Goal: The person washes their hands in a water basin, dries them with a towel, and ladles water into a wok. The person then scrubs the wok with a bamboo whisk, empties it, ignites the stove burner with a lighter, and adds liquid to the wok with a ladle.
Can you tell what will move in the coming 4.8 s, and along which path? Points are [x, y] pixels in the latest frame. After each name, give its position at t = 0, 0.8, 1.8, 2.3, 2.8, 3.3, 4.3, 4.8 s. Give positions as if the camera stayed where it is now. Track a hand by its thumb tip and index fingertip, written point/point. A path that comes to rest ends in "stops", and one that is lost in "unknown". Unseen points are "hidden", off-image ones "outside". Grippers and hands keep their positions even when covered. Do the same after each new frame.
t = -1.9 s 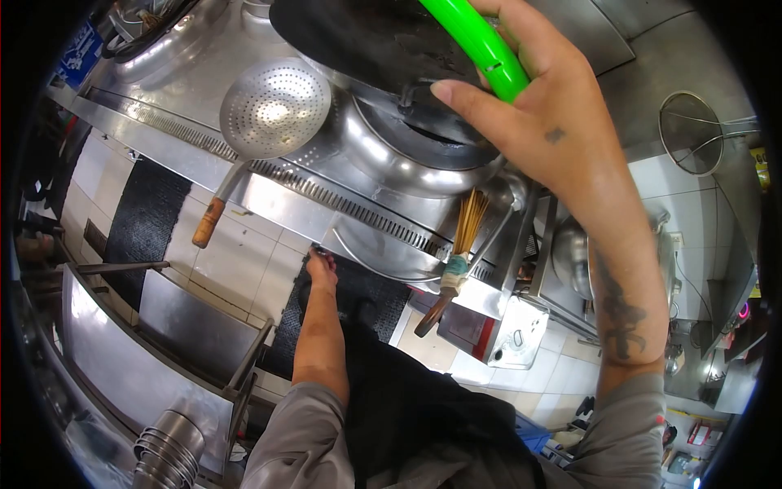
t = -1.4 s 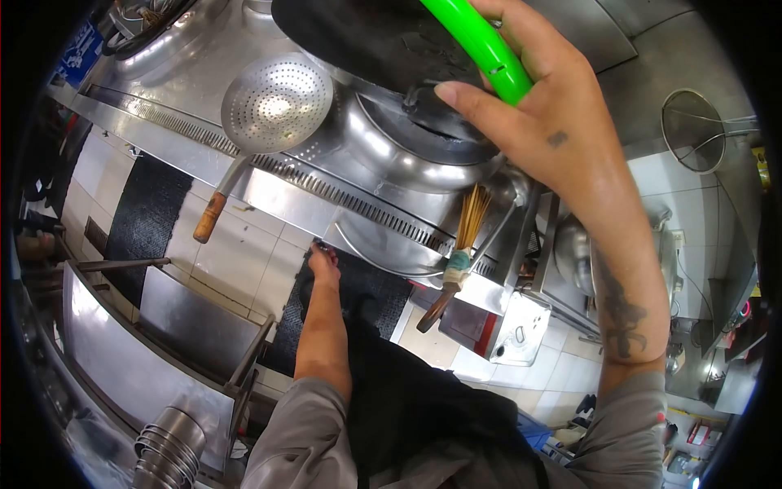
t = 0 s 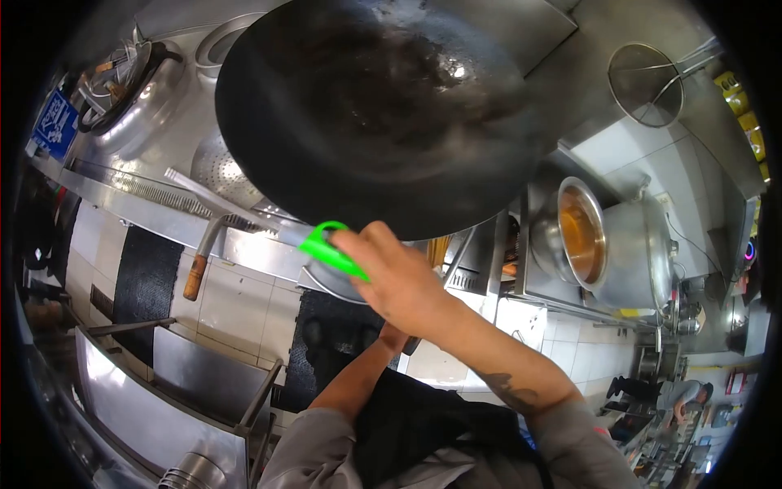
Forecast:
green-handled long lighter: [293, 233] [579, 261] [513, 323] [514, 326] [517, 326] [533, 328] [484, 227] [407, 139]
large black wok: [379, 110] [379, 110] [379, 110] [379, 110] [379, 110] [379, 110] [403, 57] [407, 60]
left hand: [418, 318]/[413, 314] [429, 313]/[426, 310] [420, 317]/[423, 302] [422, 310]/[422, 300] [411, 336]/[416, 310] [383, 349]/[380, 342] [416, 14]/[364, 25] outside
right hand: [359, 278]/[340, 238] [555, 308]/[572, 286] [518, 359]/[529, 339] [518, 362]/[529, 342] [519, 363]/[528, 343] [532, 365]/[544, 344] [498, 269]/[501, 240] [421, 140]/[419, 139]

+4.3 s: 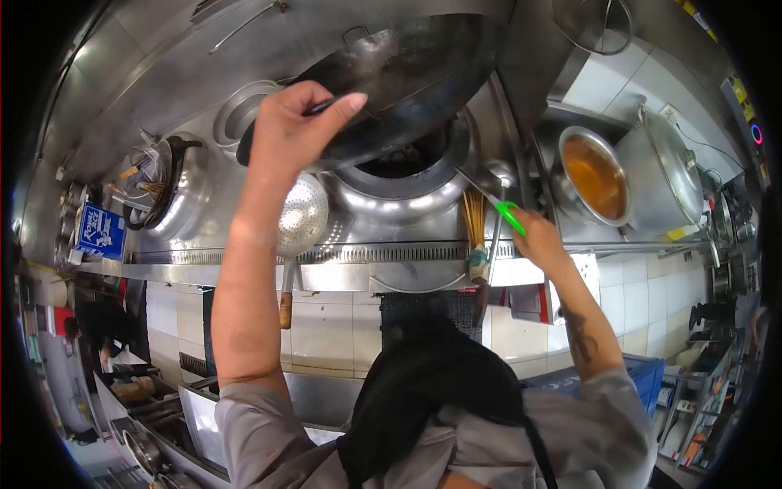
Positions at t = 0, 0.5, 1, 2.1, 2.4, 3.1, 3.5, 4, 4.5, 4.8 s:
green-handled long lighter: [496, 203] [420, 148] hidden [625, 319] [636, 328] [635, 323] [624, 267] [636, 239] [655, 252] [659, 292]
large black wok: [385, 88] [388, 88] [413, 85] [373, 125] [384, 123] [373, 115] [371, 110] [363, 110] [378, 103] [400, 130]
left hand: [363, 103]/[338, 121] [344, 70]/[327, 78] [336, 59]/[314, 79] [355, 123]/[334, 135] [361, 134]/[336, 147] [380, 158]/[363, 157] [416, 209]/[392, 202] [404, 191]/[382, 183] [395, 182]/[366, 179] [441, 252]/[422, 250]
right hand: [519, 233]/[513, 209] [431, 144]/[429, 144] [431, 140]/[426, 135] [610, 358]/[627, 339] [612, 366]/[632, 350] [608, 365]/[629, 351] [594, 317]/[618, 298] [616, 280]/[635, 258] [620, 297]/[641, 279] [624, 329]/[644, 315]

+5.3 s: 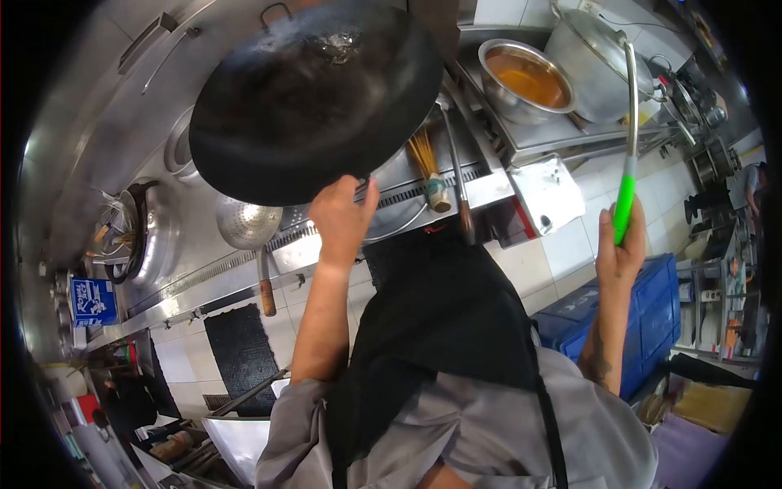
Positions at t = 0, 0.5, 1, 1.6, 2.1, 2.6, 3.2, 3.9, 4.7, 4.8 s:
green-handled long lighter: [631, 164] [604, 121] [525, 100] [395, 129] outside hidden hidden hidden hidden hidden
large black wok: [318, 104] [311, 83] [334, 69] [292, 109] hidden hidden hidden [294, 107] stops
left hand: [372, 183]/[358, 191] [345, 189]/[328, 201] [389, 168]/[373, 182] [385, 224]/[351, 217] outside unknown
right hand: [606, 213]/[624, 190] [598, 173]/[607, 146] [542, 148]/[536, 120] [466, 180]/[439, 139] outside outside outside outside [442, 269]/[395, 237] [452, 240]/[413, 208]

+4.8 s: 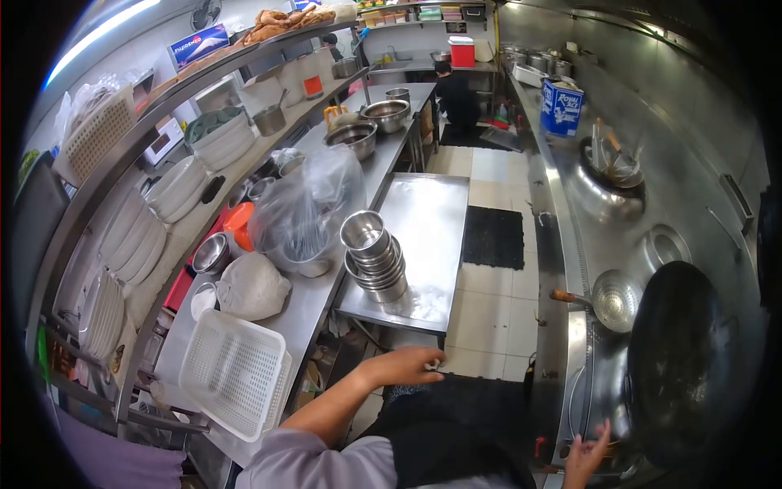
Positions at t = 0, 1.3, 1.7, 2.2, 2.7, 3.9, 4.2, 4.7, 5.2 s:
large black wok: [682, 361] [678, 380] [677, 381] [671, 367] stops
steel ladle with wooden handle: hidden outside outside [717, 293] [682, 265] [704, 348] [702, 372] [704, 366] [712, 345]
perforated steel skimmer with wooden handle: [608, 301] [608, 301] [608, 301] [608, 301] [610, 306] [596, 290] stops
left hand: [441, 378]/[443, 359] [629, 408]/[630, 401] [630, 400]/[630, 394] [623, 307]/[634, 292] [569, 296]/[570, 287] [686, 326]/[685, 329] [688, 338]/[686, 343] [704, 326]/[700, 334] [756, 283]/[752, 288]
right hand: [575, 443]/[606, 423] [566, 484]/[569, 486] [583, 482]/[588, 485] [709, 296]/[709, 295] [677, 255]/[677, 256] [715, 346]/[709, 337] [709, 376]/[704, 369] [706, 379]/[702, 370] [738, 306]/[735, 312]

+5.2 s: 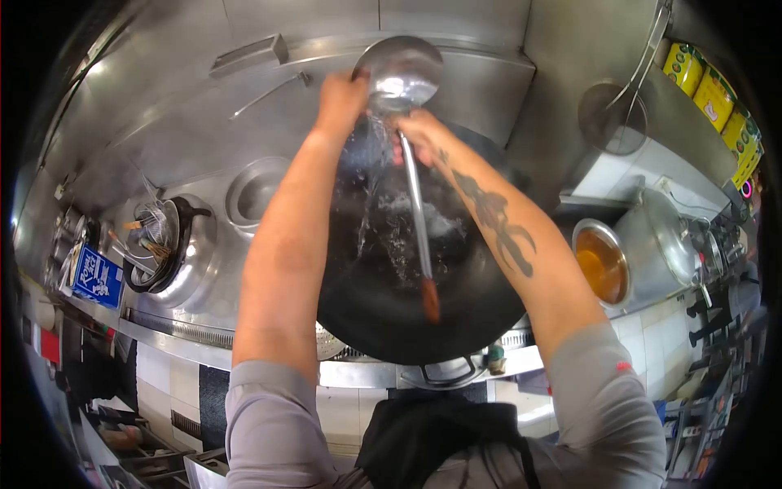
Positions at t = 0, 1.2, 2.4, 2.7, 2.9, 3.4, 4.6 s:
steel ladle with wooden handle: [412, 177] [590, 265] [547, 313] [546, 326] stops
bamboo whisk brush: [496, 358] [496, 358] [496, 358] [507, 336] [509, 332] [565, 352] [384, 215]
left hand: [368, 72]/[367, 81] [463, 357]/[458, 353] [481, 380]/[474, 377] [483, 379]/[477, 378] [478, 380]/[471, 377] [467, 383]/[457, 381] [440, 389]/[425, 391]
right hand: [382, 127]/[388, 134] [571, 337]/[573, 338] [534, 353]/[541, 345] [500, 351]/[506, 347] [497, 341]/[500, 342] [572, 370]/[561, 369] [408, 234]/[405, 224]

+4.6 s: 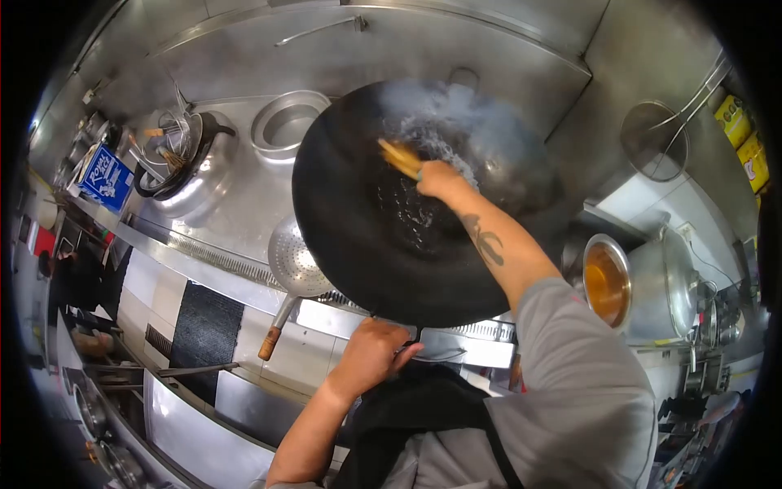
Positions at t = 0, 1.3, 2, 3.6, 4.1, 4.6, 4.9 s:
large black wok: [425, 203] [431, 202] [404, 224] [376, 208] [388, 207] [401, 207] [413, 207]
bamboo whisk brush: [408, 163] [399, 172] [475, 198] [406, 227] [427, 230] [446, 234] [460, 236]
left hand: [419, 348]/[403, 346] [423, 347]/[408, 344] [413, 366]/[399, 361] [436, 336]/[425, 328] unknown
right hand: [427, 190]/[426, 180] [419, 203]/[418, 193] [495, 210]/[490, 194] [446, 233]/[431, 217] unknown

